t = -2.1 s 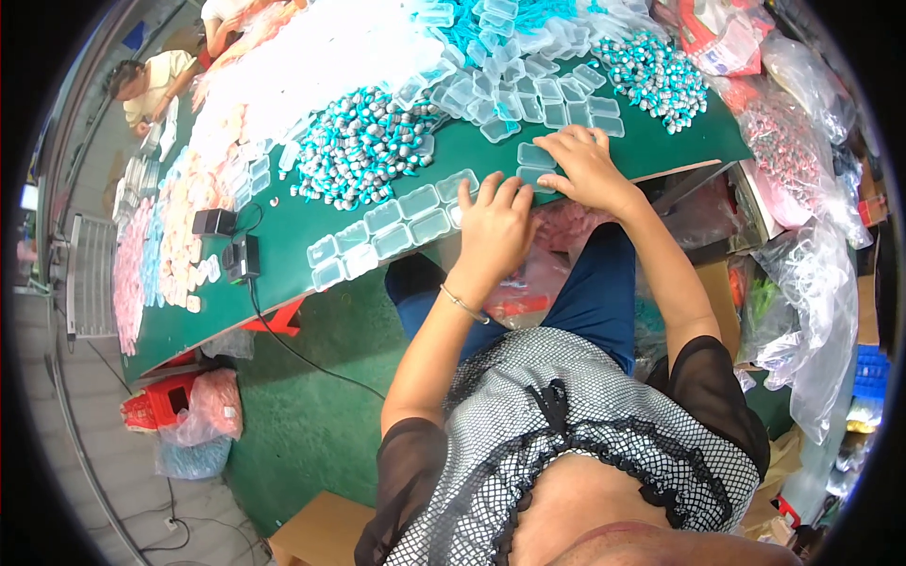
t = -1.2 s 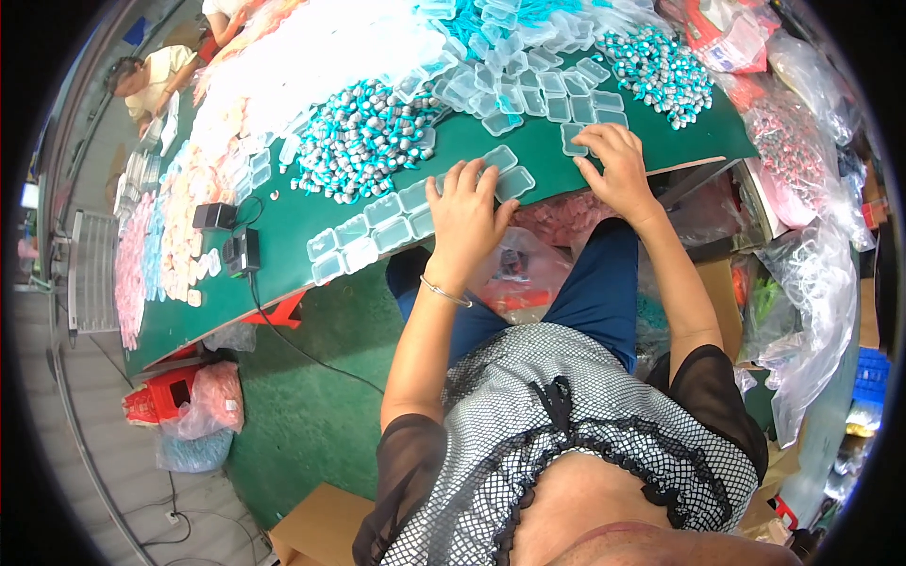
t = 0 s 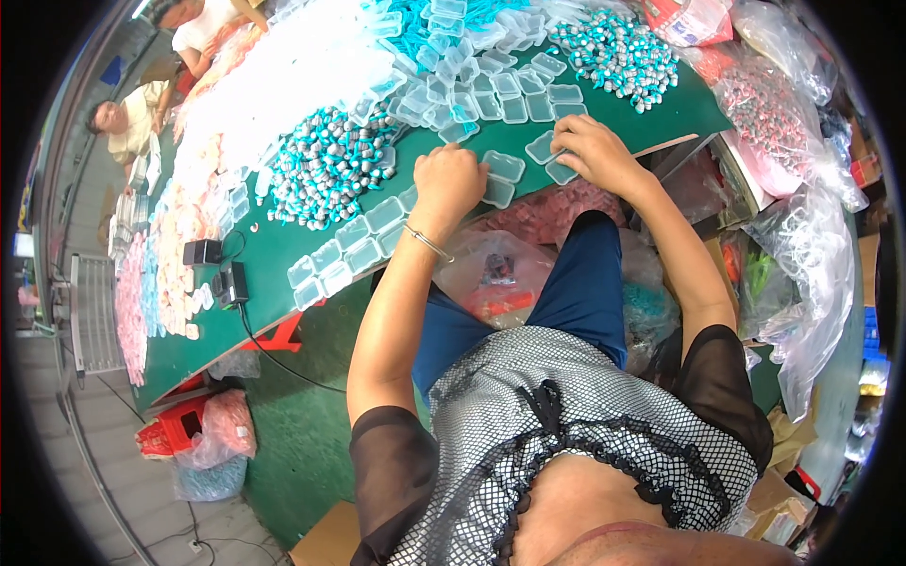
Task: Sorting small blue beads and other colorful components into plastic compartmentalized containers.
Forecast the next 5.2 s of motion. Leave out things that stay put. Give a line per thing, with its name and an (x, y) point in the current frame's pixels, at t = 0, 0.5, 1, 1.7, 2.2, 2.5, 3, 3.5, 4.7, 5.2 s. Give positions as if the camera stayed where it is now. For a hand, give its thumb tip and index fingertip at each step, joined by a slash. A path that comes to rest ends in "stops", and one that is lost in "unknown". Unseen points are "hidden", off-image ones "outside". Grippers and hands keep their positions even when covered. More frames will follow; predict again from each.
clear hinged plastic case: (500, 178) (496, 177) (477, 183) hidden hidden hidden hidden (452, 196) stops
clear hinged plastic case: (553, 157) (554, 161) (529, 157) (504, 169) (506, 165) (503, 167) hidden hidden (484, 176) (484, 176)
clear hinged plastic case: (568, 103) (568, 103) (568, 103) (568, 104) (569, 111) (539, 160) (533, 160) (533, 156) hidden hidden
clear hinged plastic case: (527, 109) (527, 109) (527, 109) (527, 109) (527, 109) (527, 109) (525, 112) (580, 134) (562, 146) (560, 148)
clear hinged plastic case: hidden hidden hidden hidden hidden hidden (521, 88) (521, 88) (579, 104) (589, 131)
left hand: (484, 168)/(465, 170) (487, 193)/(487, 177) (472, 192)/(463, 188) (504, 192)/(493, 164) (513, 198)/(506, 165) (510, 200)/(504, 167) (529, 194)/(519, 161) (531, 186)/(526, 165) (562, 182)/(555, 164) (559, 182)/(553, 165)
right hand: (561, 159)/(558, 151) (575, 160)/(571, 154) (540, 171)/(551, 167) (573, 116)/(565, 75) (574, 134)/(570, 93) (557, 177)/(544, 161) (538, 125)/(532, 114) (597, 121)/(593, 120) (594, 123)/(596, 119) (619, 145)/(612, 140)

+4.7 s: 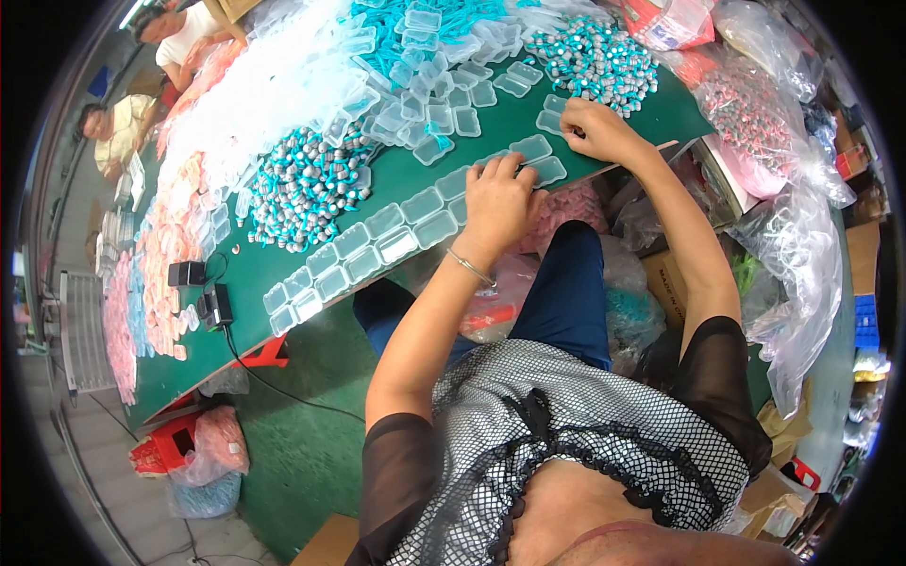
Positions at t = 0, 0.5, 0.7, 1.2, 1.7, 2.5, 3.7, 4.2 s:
clear hinged plastic case: (555, 116) (565, 144) stops
clear hinged plastic case: (518, 79) (518, 79) (518, 79) (576, 91) (591, 127) hidden hidden hidden
bunch of teal cords: hidden hidden hidden hidden hidden hidden (421, 120) (431, 85)
left hand: (539, 196)/(532, 178) (536, 196)/(530, 179) (531, 197)/(527, 178) (527, 196)/(525, 171) (547, 196)/(551, 172) (456, 140)/(446, 136) (414, 128)/(412, 118) (431, 90)/(433, 78)
right hand: (571, 134)/(574, 130) (597, 156)/(589, 151) (557, 96)/(546, 91) (594, 109)/(596, 108) (592, 134)/(597, 139) (491, 67)/(488, 63) (447, 17)/(441, 7) outside

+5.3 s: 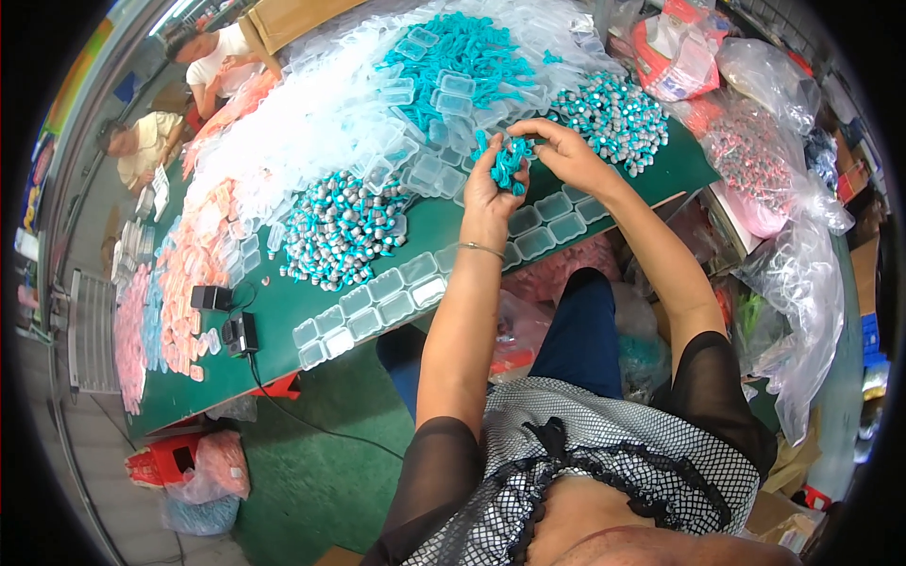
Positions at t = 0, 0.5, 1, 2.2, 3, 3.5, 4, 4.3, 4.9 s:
bunch of teal cords: (507, 160) (536, 177) (536, 185) (515, 185) (519, 193) (515, 192) (505, 191) (505, 196) (515, 224)
teal cord bundle: hidden (589, 164) (606, 194) hidden hidden (620, 193) stops
left hand: (492, 137)/(499, 133) (526, 147)/(530, 148) (526, 156)/(529, 155) (503, 155)/(508, 153) (509, 162)/(513, 161) (494, 161)/(507, 161) (484, 166)/(496, 164) (486, 167)/(496, 166) (521, 198)/(521, 196)
right hand: (535, 151)/(510, 129) (599, 172)/(593, 158) (618, 197)/(615, 187) (603, 198)/(599, 188) (592, 209)/(590, 199) (547, 210)/(536, 199) (565, 205)/(561, 194) (571, 225)/(569, 218) (525, 193)/(508, 179)

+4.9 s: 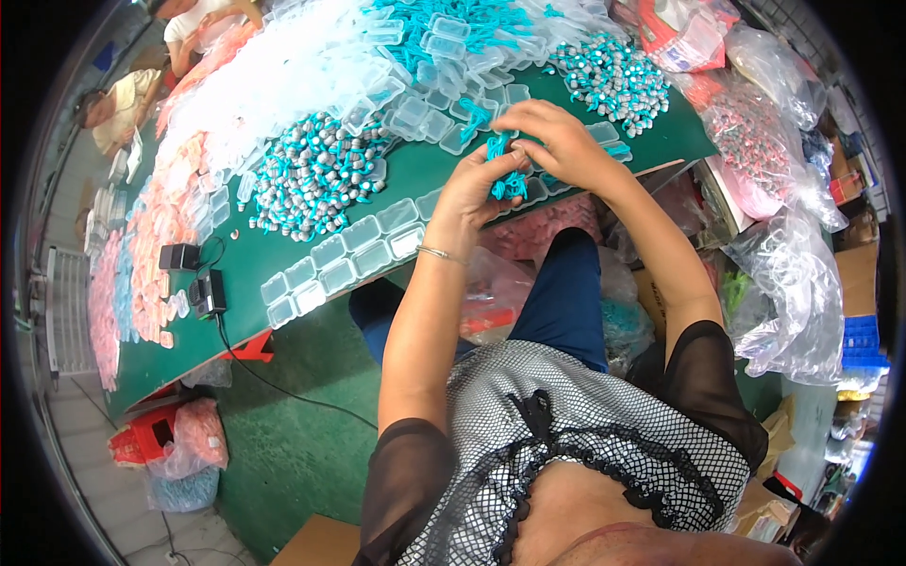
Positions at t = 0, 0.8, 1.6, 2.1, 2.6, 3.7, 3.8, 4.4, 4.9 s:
bunch of teal cords: (507, 173) (456, 187) (454, 207) (429, 200) (428, 196) (400, 216) (399, 215) (403, 217) (393, 223)
left hand: (516, 144)/(515, 144) (446, 149)/(463, 149) (462, 175)/(469, 166) (420, 183)/(426, 158) (418, 180)/(420, 159) (395, 197)/(392, 180) (395, 198)/(391, 180) (403, 198)/(400, 181) (381, 197)/(383, 177)
right hand: (521, 140)/(504, 124) (534, 188)/(532, 174) (485, 163)/(474, 158) (508, 194)/(503, 190) (461, 202)/(448, 182) (461, 229)/(455, 213) (465, 226)/(459, 209) (464, 219)/(458, 211) (448, 204)/(435, 190)

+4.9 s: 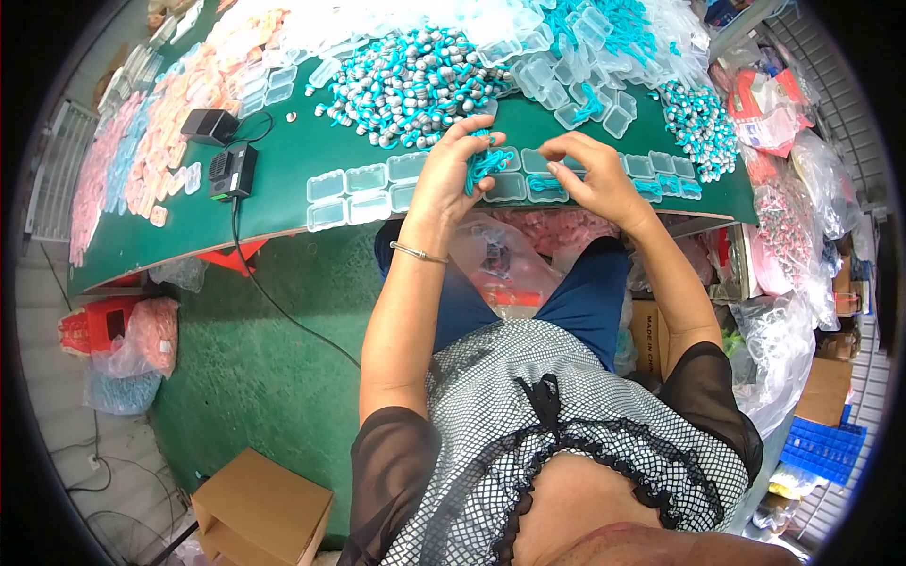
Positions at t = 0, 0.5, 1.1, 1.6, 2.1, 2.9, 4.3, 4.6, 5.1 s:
bunch of teal cords: (486, 166) (482, 154) (469, 130) (428, 156) (435, 158) (402, 163) (352, 186) (360, 189) (363, 185)
left hand: (488, 136)/(490, 118) (482, 134)/(483, 124) (469, 121)/(462, 102) (428, 147)/(423, 116) (446, 143)/(431, 121) (400, 151)/(392, 124) (336, 170)/(334, 151) (343, 170)/(344, 152) (352, 169)/(345, 149)
right hand: (550, 168)/(545, 151) (513, 143)/(508, 131) (489, 142)/(485, 123) (518, 182)/(512, 172) (508, 174)/(504, 160) (465, 185)/(464, 173) (425, 186)/(416, 170) (430, 191)/(422, 184) (428, 188)/(422, 179)

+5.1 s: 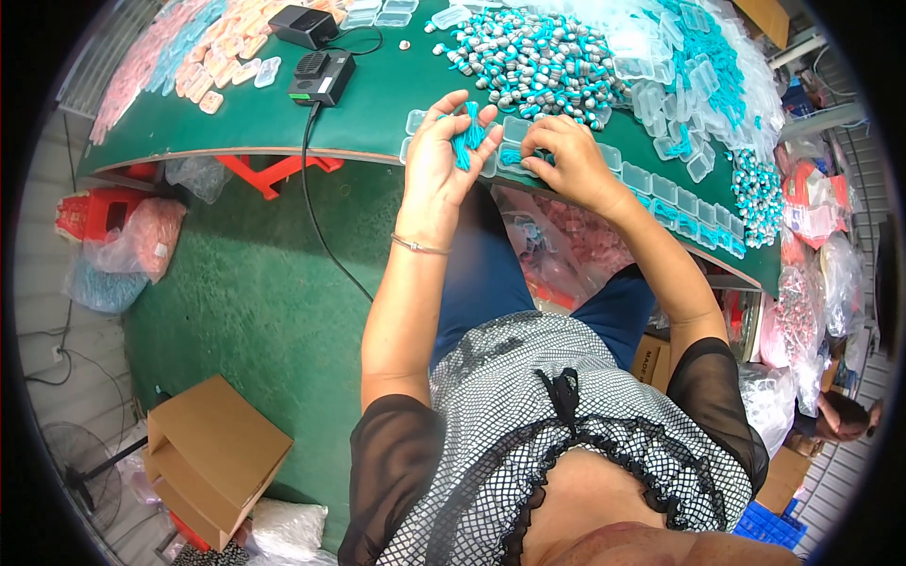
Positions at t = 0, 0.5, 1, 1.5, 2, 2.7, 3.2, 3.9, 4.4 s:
bunch of teal cords: (469, 136) (472, 132) (424, 130) (407, 140) (404, 138) hidden hidden hidden hidden
teal cord bundle: hidden hidden (479, 112) (465, 148) (468, 145) hidden hidden hidden hidden
teal cord bundle: hidden hidden hidden hidden hidden (425, 127) (414, 145) stops
left hand: (466, 117)/(461, 95) (469, 107)/(466, 89) (410, 101)/(400, 88) (394, 111)/(389, 94) (389, 109)/(386, 93) (363, 100)/(362, 84) (425, 173)/(409, 120) (426, 170)/(412, 134) (422, 171)/(409, 135)
right hand: (527, 164)/(526, 153) (481, 120)/(480, 107) (490, 121)/(489, 104) (486, 149)/(481, 145) (481, 147)/(479, 137) (433, 127)/(432, 125) (430, 148)/(432, 137) (435, 142)/(428, 138) (424, 150)/(426, 138)

